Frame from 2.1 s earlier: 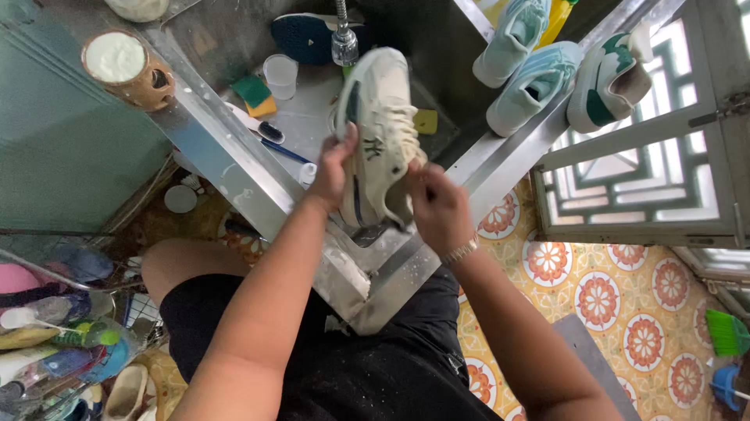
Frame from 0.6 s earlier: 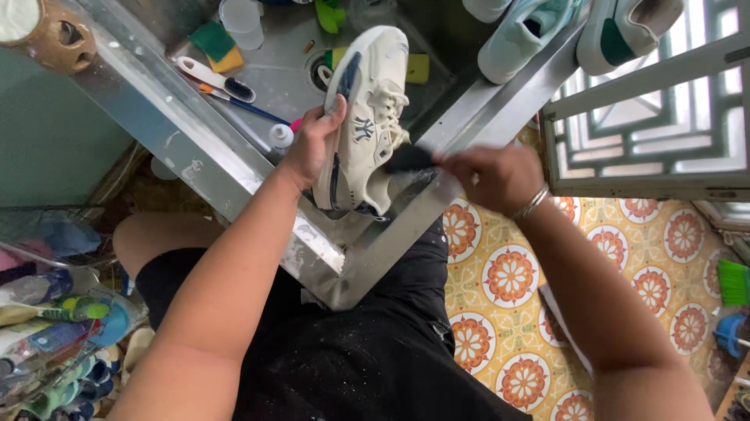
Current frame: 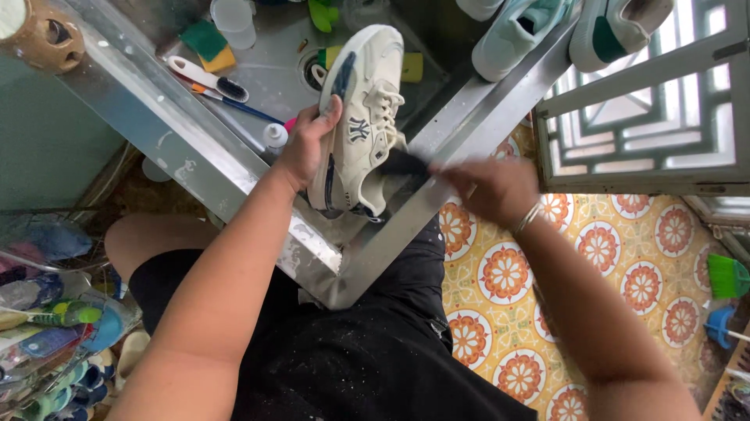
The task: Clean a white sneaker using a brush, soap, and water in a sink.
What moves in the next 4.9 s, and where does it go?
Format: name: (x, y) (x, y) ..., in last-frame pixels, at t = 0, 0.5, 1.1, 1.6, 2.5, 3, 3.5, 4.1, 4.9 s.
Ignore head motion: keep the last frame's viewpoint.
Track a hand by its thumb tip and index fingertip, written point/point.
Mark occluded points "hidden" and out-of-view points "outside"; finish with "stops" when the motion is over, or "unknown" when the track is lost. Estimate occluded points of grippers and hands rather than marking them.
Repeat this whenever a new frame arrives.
white sneaker with navy NY logo: (361, 123) (359, 126) (360, 123) (359, 115) (357, 114) (359, 119) (350, 110) (346, 168) (332, 254)
black scrub brush: (416, 166) (407, 160) (422, 152) (405, 205) (380, 201) (406, 207) (396, 171) (357, 206) (315, 259)
left hand: (333, 95)/(361, 105) (337, 95)/(367, 106) (337, 95)/(365, 107) (332, 95)/(356, 101) (332, 98)/(354, 95) (335, 101)/(358, 100) (313, 89)/(347, 95) (327, 121)/(371, 147) (302, 273)/(288, 229)
right hand: (444, 174)/(435, 171) (442, 165)/(426, 158) (457, 154)/(444, 148) (426, 225)/(421, 215) (398, 213)/(386, 208) (425, 231)/(421, 223) (391, 165)/(389, 154) (378, 216)/(388, 227) (385, 270)/(341, 256)

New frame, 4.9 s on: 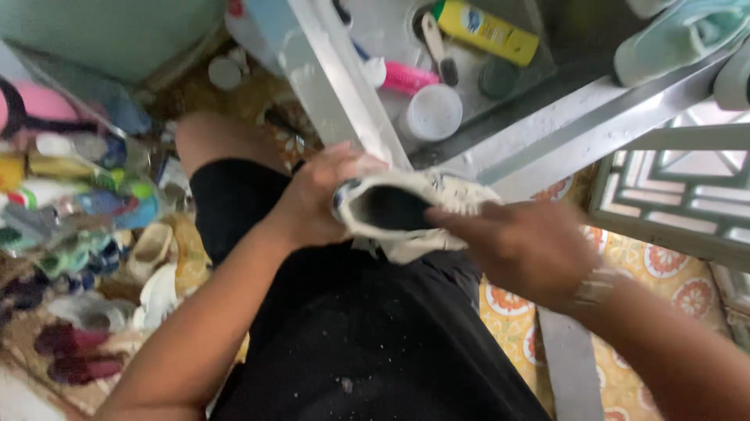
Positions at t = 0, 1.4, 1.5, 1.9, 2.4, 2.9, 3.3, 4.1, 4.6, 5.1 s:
white sneaker with navy NY logo: (416, 213) (424, 197) (426, 200) (423, 201) (420, 194) (425, 197) (420, 196) (416, 195) (421, 195) (419, 189)
black scrub brush: (404, 210) (400, 195) (432, 206) (422, 207) (398, 200) (427, 205) (415, 196) (399, 196) (428, 201) (394, 193)
left hand: (377, 221)/(383, 174) (389, 218)/(387, 163) (389, 222)/(384, 166) (387, 220)/(385, 168) (393, 216)/(378, 158) (385, 212)/(384, 171) (389, 214)/(385, 164) (389, 216)/(378, 159) stops
right hand: (472, 244)/(433, 216) (459, 214)/(421, 199) (485, 222)/(453, 208) (467, 222)/(444, 211) (436, 219)/(420, 207) (481, 221)/(450, 209) (478, 212)/(442, 199) (456, 214)/(420, 198) (477, 221)/(445, 205) (445, 207)/(409, 194)

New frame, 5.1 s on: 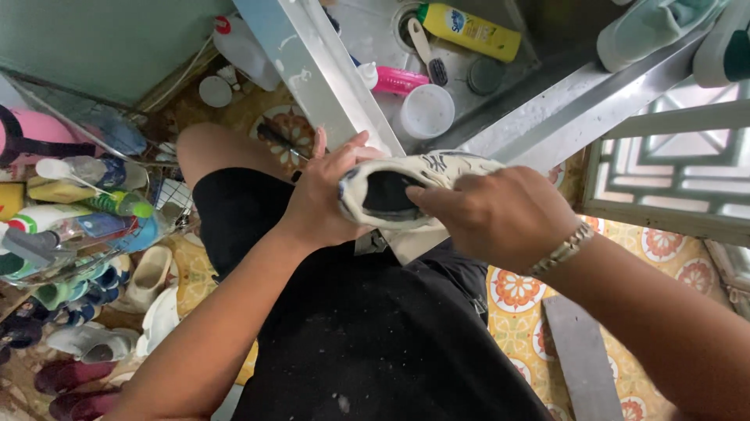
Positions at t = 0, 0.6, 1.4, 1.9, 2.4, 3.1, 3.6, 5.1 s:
white sneaker with navy NY logo: (416, 187) (403, 188) (410, 173) (436, 146) (384, 42) (406, 31) (415, 26) (480, 41)
black scrub brush: (393, 192) (395, 191) (515, 187) (520, 118) (480, 63) (453, 110) (527, 82) (506, 138)
left hand: (390, 212)/(374, 165) (384, 209)/(374, 162) (386, 212)/(370, 155) (401, 228)/(387, 174) (338, 60)/(391, 56) (367, 48)/(398, 32) (373, 23)/(420, 25) (447, 27)/(491, 45)
right hand: (444, 203)/(407, 192) (429, 196)/(416, 191) (533, 230)/(541, 187) (453, 182)/(472, 173) (516, 82)/(534, 52) (445, 126)/(447, 118) (566, 130)/(560, 106) (501, 113)/(494, 117)

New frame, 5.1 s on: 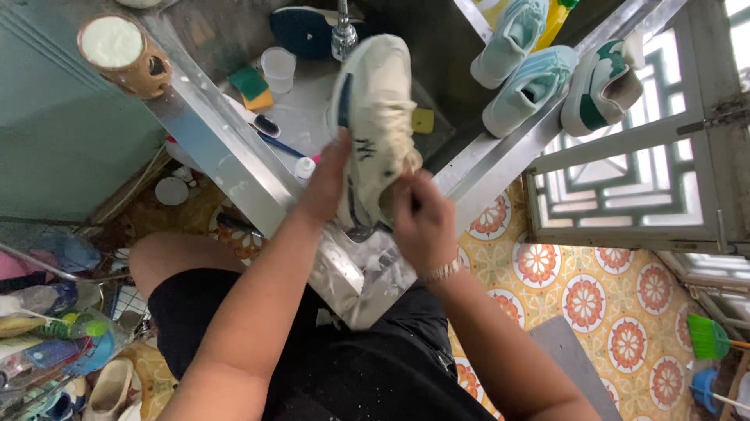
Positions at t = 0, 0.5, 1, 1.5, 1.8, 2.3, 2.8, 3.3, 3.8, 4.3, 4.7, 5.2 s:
white sneaker with navy NY logo: (373, 132) (361, 118) (371, 130) (373, 135) (354, 125) (372, 139) (357, 122) (378, 143) (376, 145) (376, 140) (363, 117) (350, 117)
black scrub brush: (412, 201) (386, 183) (416, 191) (409, 190) (395, 191) (414, 168) (392, 192) (423, 172) (405, 197) (391, 236) (390, 200) (390, 194)
left hand: (341, 130)/(385, 131) (337, 139)/(342, 116) (350, 130)/(357, 136) (353, 139)/(367, 142) (331, 116)/(355, 117) (348, 134)/(366, 130) (333, 115)/(355, 117) (360, 138)/(376, 134) (360, 140)/(373, 139) (360, 141)/(367, 135) (334, 120)/(346, 119) (319, 115)/(352, 109)
right hand: (403, 183)/(400, 186) (399, 197)/(396, 196) (403, 183)/(396, 179) (416, 181)/(414, 190) (413, 205)/(411, 202) (420, 176)/(418, 172) (409, 217)/(405, 209) (439, 185)/(434, 180) (420, 219)/(418, 217) (409, 245)/(400, 240) (409, 217)/(401, 215) (404, 211)/(401, 199)

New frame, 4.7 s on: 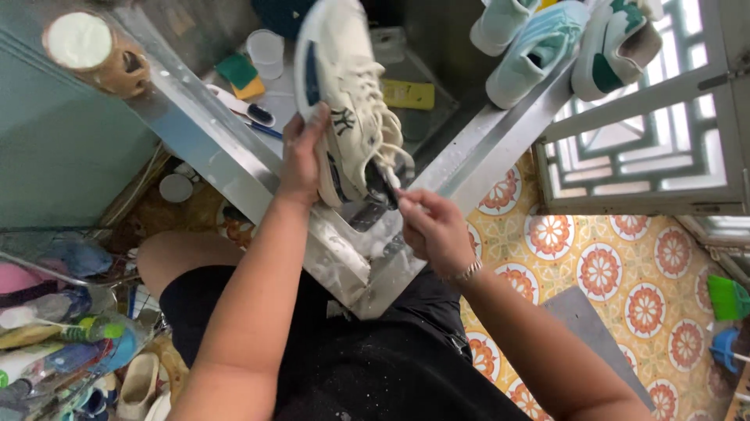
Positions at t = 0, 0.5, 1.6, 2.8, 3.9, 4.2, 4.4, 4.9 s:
white sneaker with navy NY logo: (349, 103) (335, 105) (369, 135) (345, 124) (308, 119) (283, 192) (270, 225) (244, 217)
black scrub brush: (387, 187) (386, 180) (419, 171) (388, 115) (393, 123) (382, 118) (375, 115) (375, 115)
white-handled brush with dark bristles: hidden hidden hidden hidden (345, 77) (345, 77) (323, 81) (298, 101)
left hand: (318, 110)/(332, 106) (302, 106)/(336, 95) (345, 139)/(357, 141) (299, 108)/(341, 102) (244, 102)/(322, 97) (271, 222)/(251, 152) (269, 253)/(217, 181) (228, 247)/(212, 186)
right hand: (406, 204)/(398, 203) (400, 198)/(396, 186) (412, 174)/(408, 168) (386, 122)/(385, 105) (402, 118)/(403, 110) (364, 98)/(368, 92) (336, 115)/(340, 115) (308, 125)/(308, 117)

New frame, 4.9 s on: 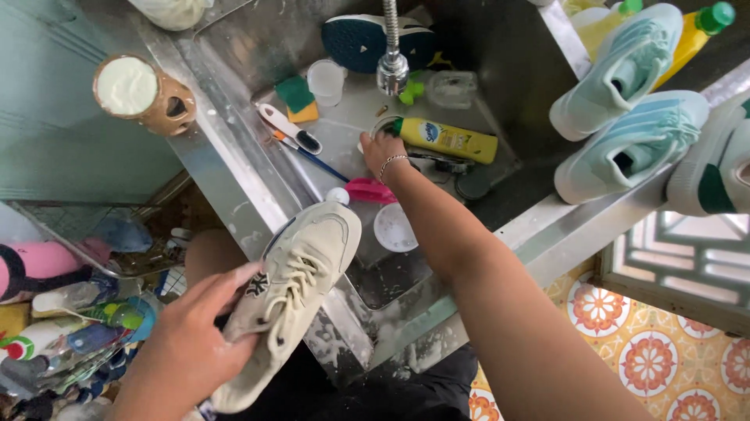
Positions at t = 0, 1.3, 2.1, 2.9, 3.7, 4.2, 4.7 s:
white sneaker with navy NY logo: (284, 298) (307, 278) (319, 298) (300, 299) (308, 305) (367, 306) (376, 293)
white-handled brush with orange grip: (289, 129) (431, 189) (415, 249) (412, 214) (415, 235) (464, 332) (438, 380)
white-handled brush with dark bristles: (366, 146) (389, 158) stops
left hand: (261, 327)/(260, 261) (289, 312)/(299, 299) (312, 329)/(321, 301) (225, 313)/(288, 281) (298, 333)/(328, 296) (422, 369)/(423, 327) (425, 367)/(425, 341)
right hand: (368, 150)/(370, 141) (456, 169)/(450, 168) (386, 258)/(391, 228) (430, 216)/(418, 212) (431, 228)/(429, 212) (456, 310)/(461, 294) (428, 362)/(432, 357)

